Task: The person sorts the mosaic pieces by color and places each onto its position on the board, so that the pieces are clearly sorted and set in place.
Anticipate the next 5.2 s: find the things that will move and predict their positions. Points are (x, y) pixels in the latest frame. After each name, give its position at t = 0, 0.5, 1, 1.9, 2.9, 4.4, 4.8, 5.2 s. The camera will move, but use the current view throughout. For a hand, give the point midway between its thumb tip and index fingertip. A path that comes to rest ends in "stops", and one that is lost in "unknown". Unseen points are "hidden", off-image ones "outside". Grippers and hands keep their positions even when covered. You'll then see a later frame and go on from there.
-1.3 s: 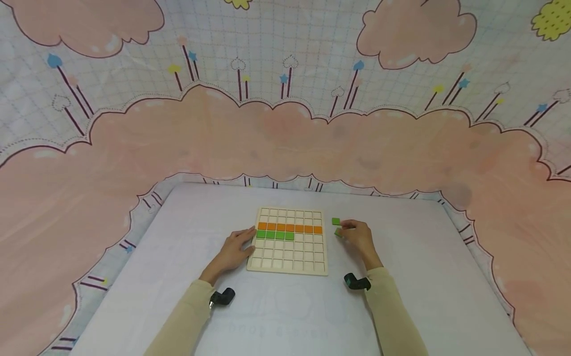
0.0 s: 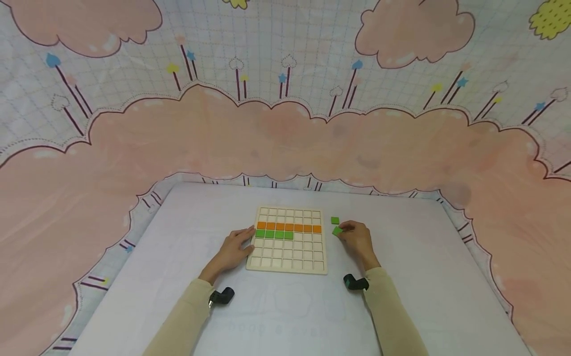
green square mosaic tile: (337, 231) (331, 231) (318, 230) (302, 234) stops
right hand: (334, 231) (327, 229) (315, 229) (299, 232) (294, 233) (327, 216) stops

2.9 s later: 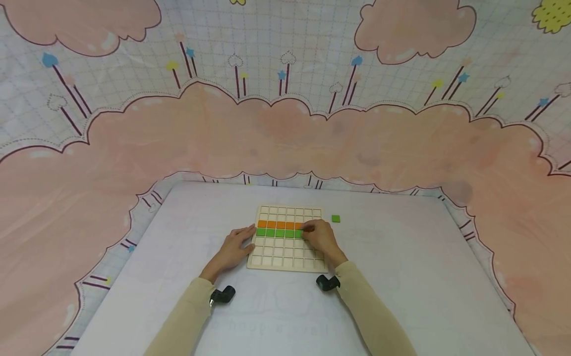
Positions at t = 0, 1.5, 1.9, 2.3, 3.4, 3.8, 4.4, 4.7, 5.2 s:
green square mosaic tile: (335, 219) (335, 219) (335, 218) (336, 218) (335, 224) (329, 227) (316, 231) (310, 233) (308, 234)
right hand: (294, 231) (328, 214) (330, 214) (329, 218) (330, 223) (326, 226) (312, 229) (307, 230) (304, 232)

